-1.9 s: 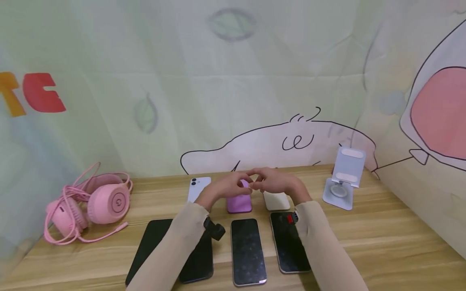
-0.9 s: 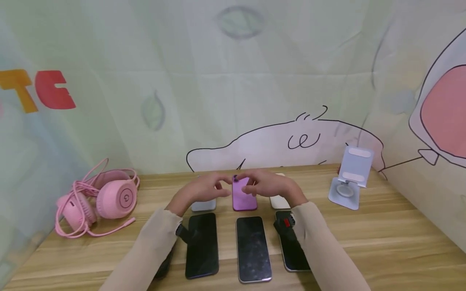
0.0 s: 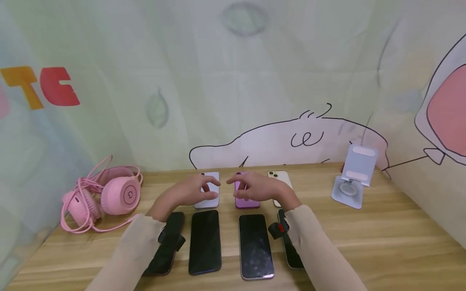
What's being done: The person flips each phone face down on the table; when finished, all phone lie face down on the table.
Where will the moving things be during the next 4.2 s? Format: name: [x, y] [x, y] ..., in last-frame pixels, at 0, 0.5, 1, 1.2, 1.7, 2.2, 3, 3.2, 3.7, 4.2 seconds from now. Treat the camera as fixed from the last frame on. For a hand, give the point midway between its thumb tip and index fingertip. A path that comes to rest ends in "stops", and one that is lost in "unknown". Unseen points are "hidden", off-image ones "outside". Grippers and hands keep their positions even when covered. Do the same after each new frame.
left hand: [210, 191] [198, 195] [191, 201] [186, 203] [174, 209] [163, 215] [159, 220] stops
right hand: [222, 190] [204, 197] [191, 202] [186, 204] [175, 210] [167, 218] [162, 230] [162, 232] [160, 233] [159, 235]

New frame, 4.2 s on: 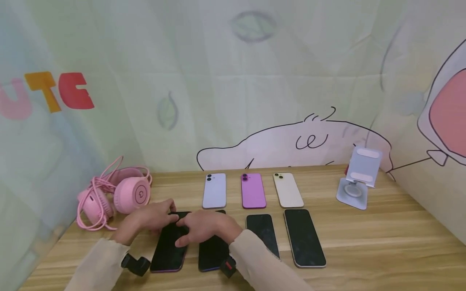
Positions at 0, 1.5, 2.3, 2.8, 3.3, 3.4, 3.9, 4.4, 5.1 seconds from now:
purple phone: [172, 242] [176, 237] [181, 237] [183, 235] [184, 233] [183, 234] [180, 238] [173, 242] [172, 242]
left hand: [169, 216] [169, 203] [175, 199] [177, 200] [175, 207] [175, 209] [175, 215] [175, 220] [168, 221]
right hand: [169, 233] [162, 222] [165, 216] [170, 216] [177, 211] [177, 211] [177, 219] [175, 228] [173, 230]

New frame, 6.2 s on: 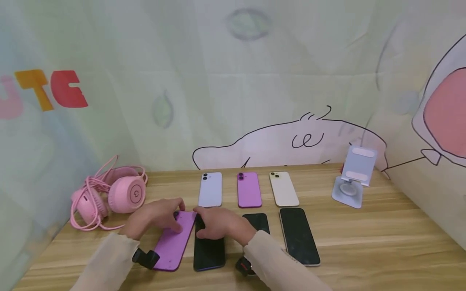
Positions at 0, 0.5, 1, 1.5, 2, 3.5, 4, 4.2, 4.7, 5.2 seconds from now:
blue phone: [210, 242] [210, 242] [210, 242] [210, 242] [210, 242] [213, 235] [214, 234] [214, 234] [215, 254] [217, 246]
left hand: [176, 220] [184, 220] [183, 219] [190, 220] [192, 222] [197, 212] [198, 210] [198, 209] [202, 216] [199, 213]
right hand: [187, 221] [197, 220] [200, 220] [202, 223] [202, 226] [194, 212] [194, 210] [195, 213] [193, 225] [200, 219]

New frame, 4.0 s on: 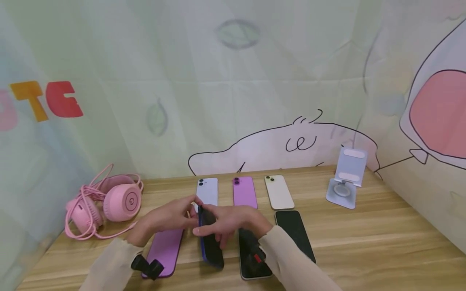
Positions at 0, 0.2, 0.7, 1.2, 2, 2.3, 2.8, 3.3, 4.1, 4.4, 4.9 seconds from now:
blue phone: [210, 238] [210, 238] [212, 259] [213, 250] [209, 246] [207, 246] stops
left hand: [194, 215] [194, 214] [198, 220] [195, 218] [193, 225] [193, 224] [193, 224] [193, 224] [200, 227] [200, 227] [210, 225]
right hand: [190, 215] [191, 218] [190, 230] [196, 224] [200, 224] [202, 225] [202, 226] [201, 227] [222, 223] [232, 223] [242, 223]

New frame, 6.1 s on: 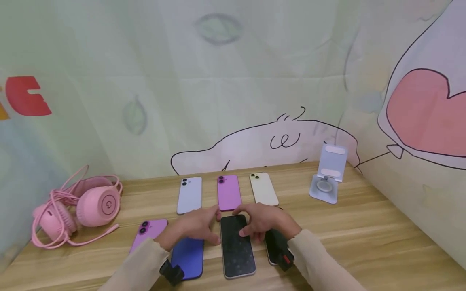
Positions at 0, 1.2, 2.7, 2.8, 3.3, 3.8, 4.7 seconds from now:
pale lavender phone: [237, 246] [233, 239] [235, 236] stops
left hand: [212, 229] [213, 220] [214, 212] [215, 212] [218, 212] [221, 218] [223, 219]
right hand: [228, 224] [223, 219] [216, 210] [216, 209] [215, 210] [216, 212] [218, 207]

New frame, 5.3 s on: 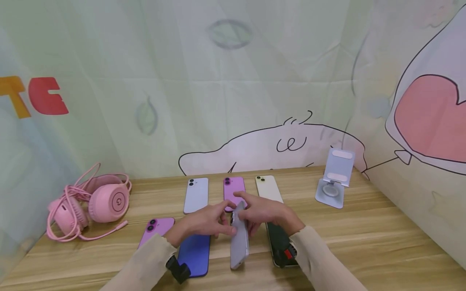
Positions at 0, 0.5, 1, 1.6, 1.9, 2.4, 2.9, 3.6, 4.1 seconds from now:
left hand: [228, 218] [226, 220] [226, 220] [226, 219] [225, 218] [225, 217] [225, 218] [230, 221] [239, 224]
right hand: [227, 204] [228, 210] [230, 215] [232, 219] [232, 219] [232, 220] [234, 221] [237, 218] [244, 219]

